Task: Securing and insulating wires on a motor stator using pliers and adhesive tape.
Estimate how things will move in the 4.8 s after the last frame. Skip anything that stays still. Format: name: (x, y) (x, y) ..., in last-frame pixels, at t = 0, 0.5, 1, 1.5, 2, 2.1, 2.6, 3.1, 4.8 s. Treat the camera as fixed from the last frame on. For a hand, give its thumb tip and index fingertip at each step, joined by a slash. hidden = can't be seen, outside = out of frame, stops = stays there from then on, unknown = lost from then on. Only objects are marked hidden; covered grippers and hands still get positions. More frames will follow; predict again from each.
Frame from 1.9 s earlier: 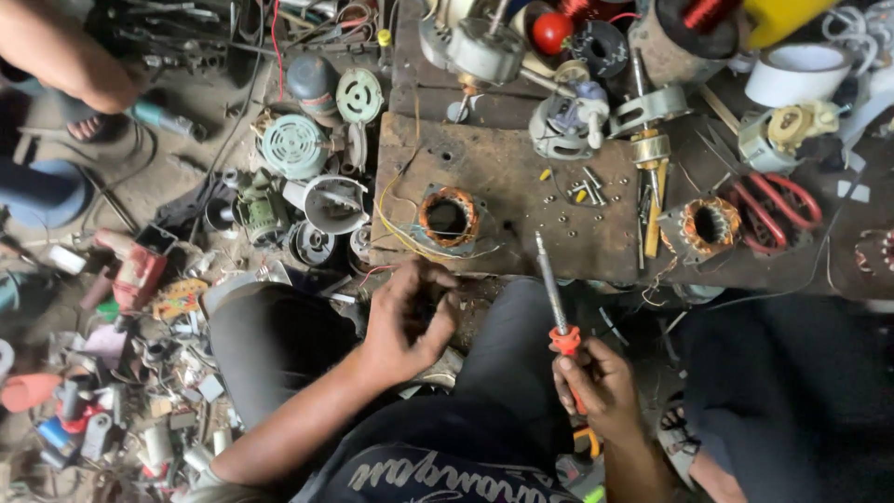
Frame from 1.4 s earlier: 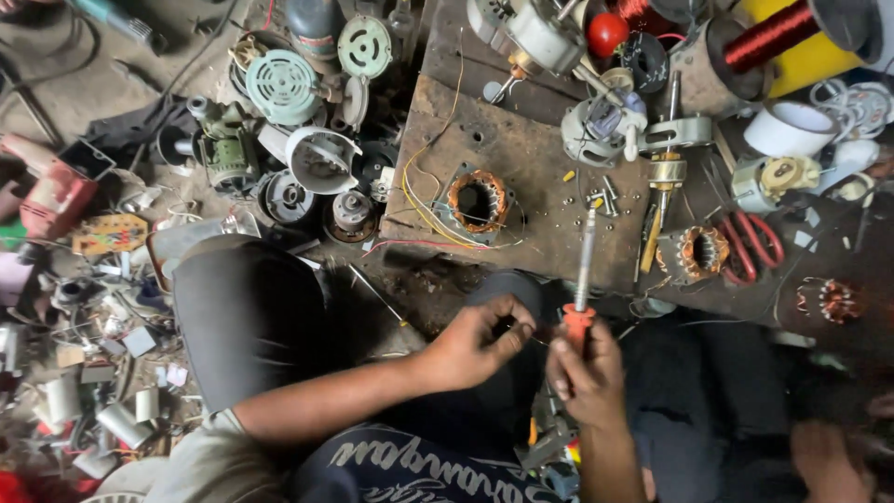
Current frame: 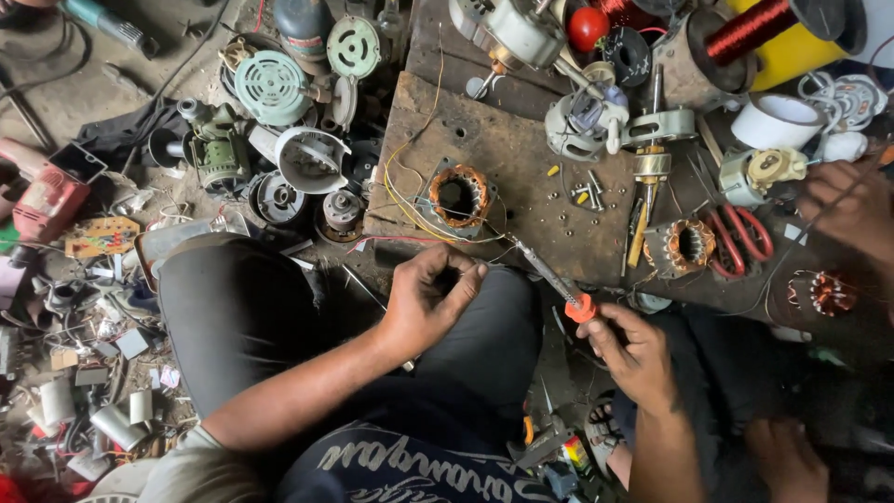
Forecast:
soldering iron with orange handle: (573, 299) (572, 302) (573, 308) (571, 309) (570, 310) (570, 309) (568, 307) (582, 308) (535, 313)
thin solder wire: (496, 257) (498, 261) (502, 263) (504, 263) (504, 263) (502, 263) (495, 273) (477, 280) hidden
left hand: (484, 268)/(473, 278) (486, 269)/(478, 277) (492, 271)/(484, 281) (501, 275)/(487, 282) (501, 272)/(487, 282) (500, 272)/(487, 280) (486, 286)/(476, 291) (468, 292)/(461, 295) (459, 368)/(505, 315)
right hand: (591, 323)/(587, 316) (591, 325)/(589, 319) (590, 329)/(589, 321) (590, 329)/(583, 325) (588, 331)/(581, 328) (588, 333)/(582, 325) (588, 337)/(586, 320) (600, 339)/(597, 321) (536, 309)/(542, 309)

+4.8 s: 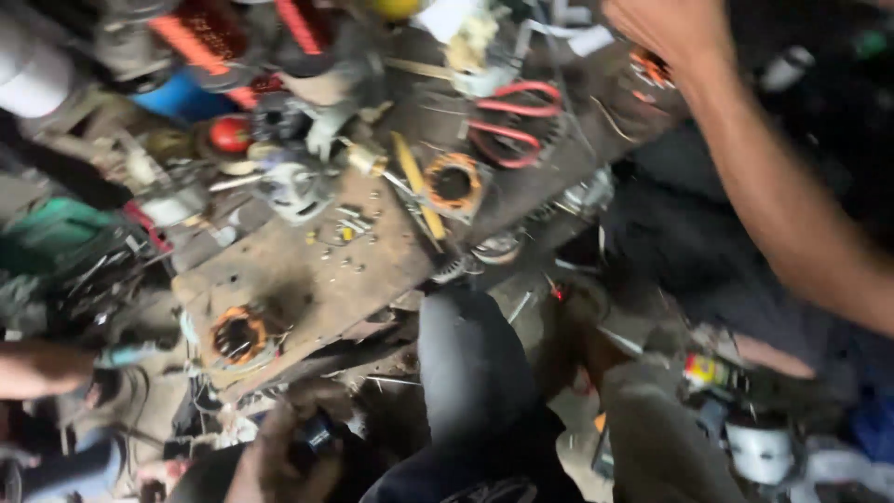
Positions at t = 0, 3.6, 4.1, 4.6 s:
left hand: (325, 459)/(338, 393) (157, 290)/(133, 259) (154, 117)/(127, 69) (292, 40)/(284, 28)

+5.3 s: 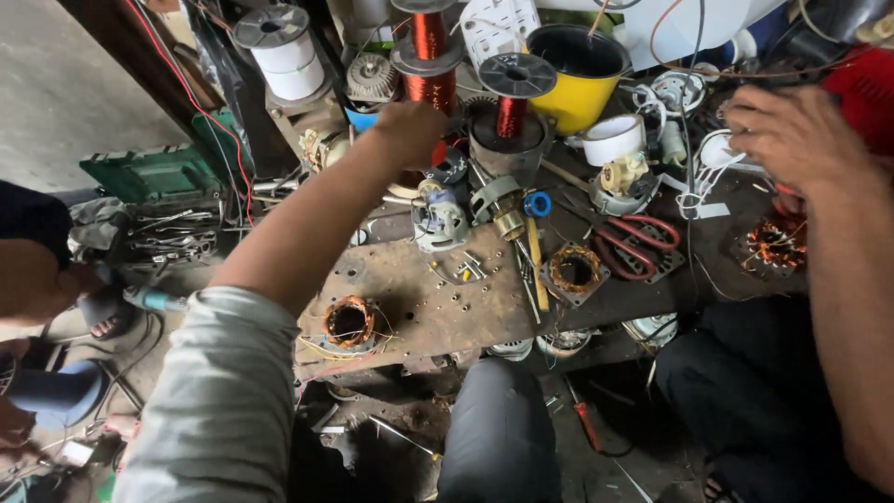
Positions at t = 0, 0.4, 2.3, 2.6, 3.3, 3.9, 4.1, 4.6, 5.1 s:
roll of cream masking tape: hidden hidden hidden hidden hidden hidden (366, 349) (363, 444) (378, 432)
scissors with bright orange-red handles: hidden hidden hidden hidden hidden outside (595, 464) (433, 432) (444, 412)
left hand: (421, 150)/(430, 135) (415, 155)/(432, 140) (469, 143)/(452, 112) (464, 148)/(450, 124) (449, 159)/(446, 145) (429, 134)/(409, 114) (346, 302)/(359, 303) (295, 417)/(329, 429) (347, 452)/(359, 432)
right hand: (785, 159)/(738, 136) (734, 159)/(722, 164) (811, 126)/(817, 102) (806, 132)/(811, 110) unknown

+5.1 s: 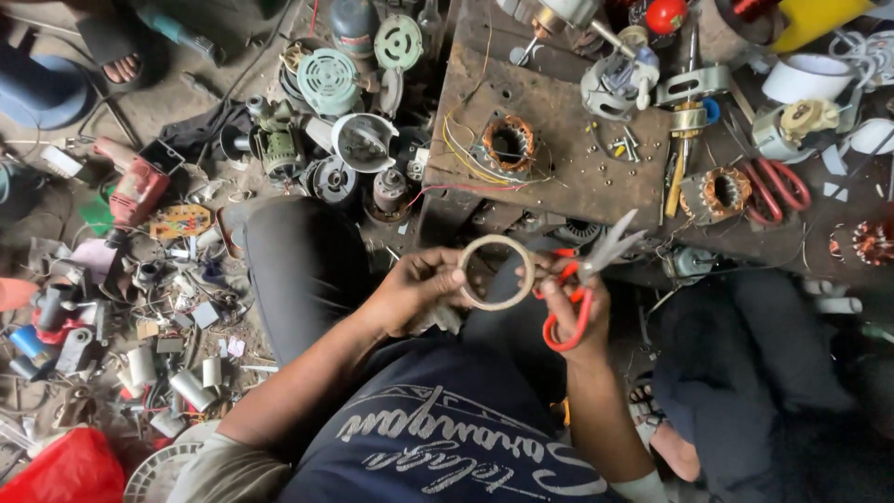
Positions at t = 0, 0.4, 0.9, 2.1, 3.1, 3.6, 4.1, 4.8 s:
roll of cream masking tape: (496, 272) (507, 285) (522, 281) (530, 294) (550, 314) (527, 327) (523, 330) (531, 323)
scissors with bright orange-red handles: (578, 278) (573, 283) (588, 297) (590, 311) (582, 311) (569, 313) (562, 318) (564, 320)
left hand: (465, 280)/(471, 265) (476, 276)/(491, 293) (502, 288)/(507, 265) (498, 286)/(506, 306) (538, 345)/(547, 287) (532, 293)/(533, 292) (516, 303)/(526, 295) (515, 337)/(511, 321)
right hand: (540, 282)/(550, 272) (533, 282)/(552, 275) (544, 293)/(563, 285) (553, 301)/(576, 290) (558, 307)/(566, 302) (537, 305)/(553, 297) (534, 319)/(544, 303) (539, 309)/(550, 307)

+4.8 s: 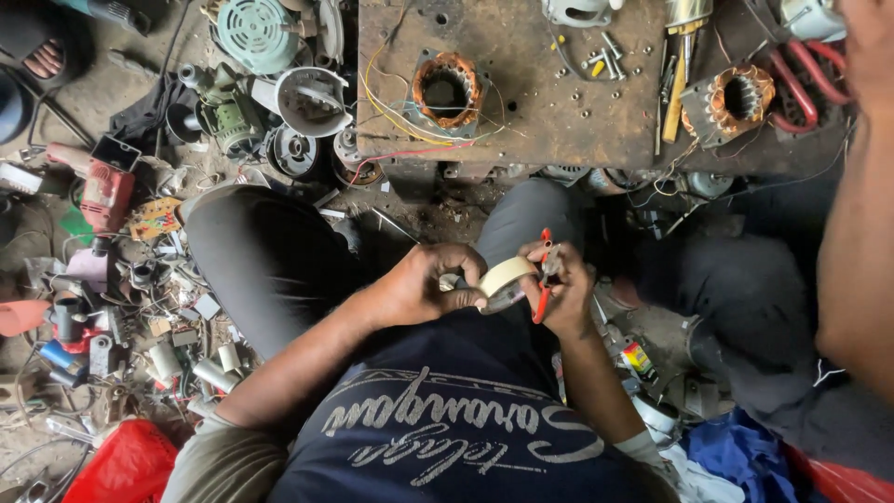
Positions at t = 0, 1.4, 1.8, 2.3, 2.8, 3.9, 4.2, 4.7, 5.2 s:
roll of cream masking tape: (506, 284) (501, 292) (503, 290) (496, 295) (463, 288) (396, 307) (274, 210) (268, 242) (244, 260)
scissors with bright orange-red handles: (545, 272) (530, 275) (538, 273) (527, 275) (488, 263) (490, 298) (642, 212) (866, 80) (799, 86)
left hand: (485, 305)/(479, 287) (481, 278)/(477, 274) (484, 278)/(495, 254) (475, 285)/(482, 279) (444, 255)/(448, 252) (408, 249)/(395, 214) (294, 214)/(280, 199) (337, 224)/(334, 206) (431, 224)/(438, 204)
right hand: (516, 263)/(528, 260) (514, 275)/(523, 258) (510, 264)/(523, 251) (505, 271)/(517, 252) (465, 274)/(475, 265) (472, 310)/(502, 281) (610, 199)/(636, 190) (819, 105)/(859, 56) (455, 240)/(451, 238)

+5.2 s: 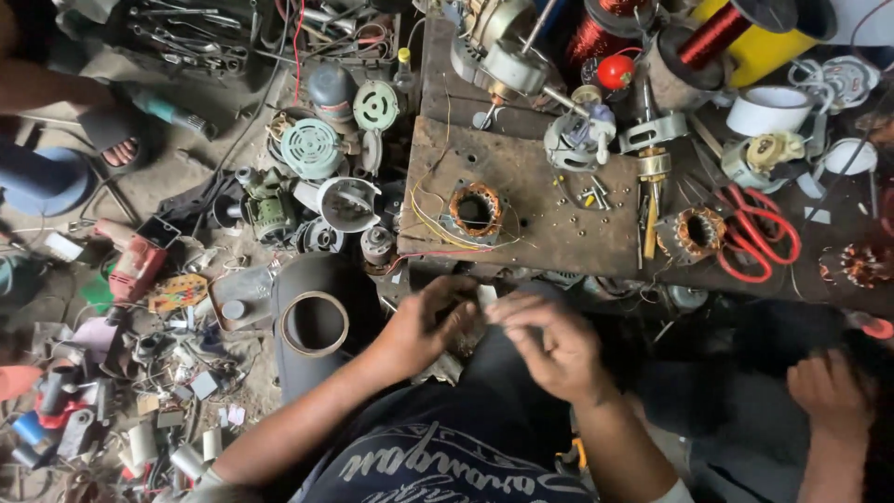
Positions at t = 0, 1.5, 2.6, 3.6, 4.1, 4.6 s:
small piece of masking tape: (486, 298) (519, 240) (519, 244) (512, 245) (516, 207) (511, 230)
left hand: (477, 310)/(481, 294) (511, 233)/(502, 222) stops
right hand: (502, 324)/(499, 322) (518, 234)/(521, 227) (527, 220)/(522, 226) (526, 224)/(502, 224) (524, 216)/(533, 204) (517, 223)/(509, 224)

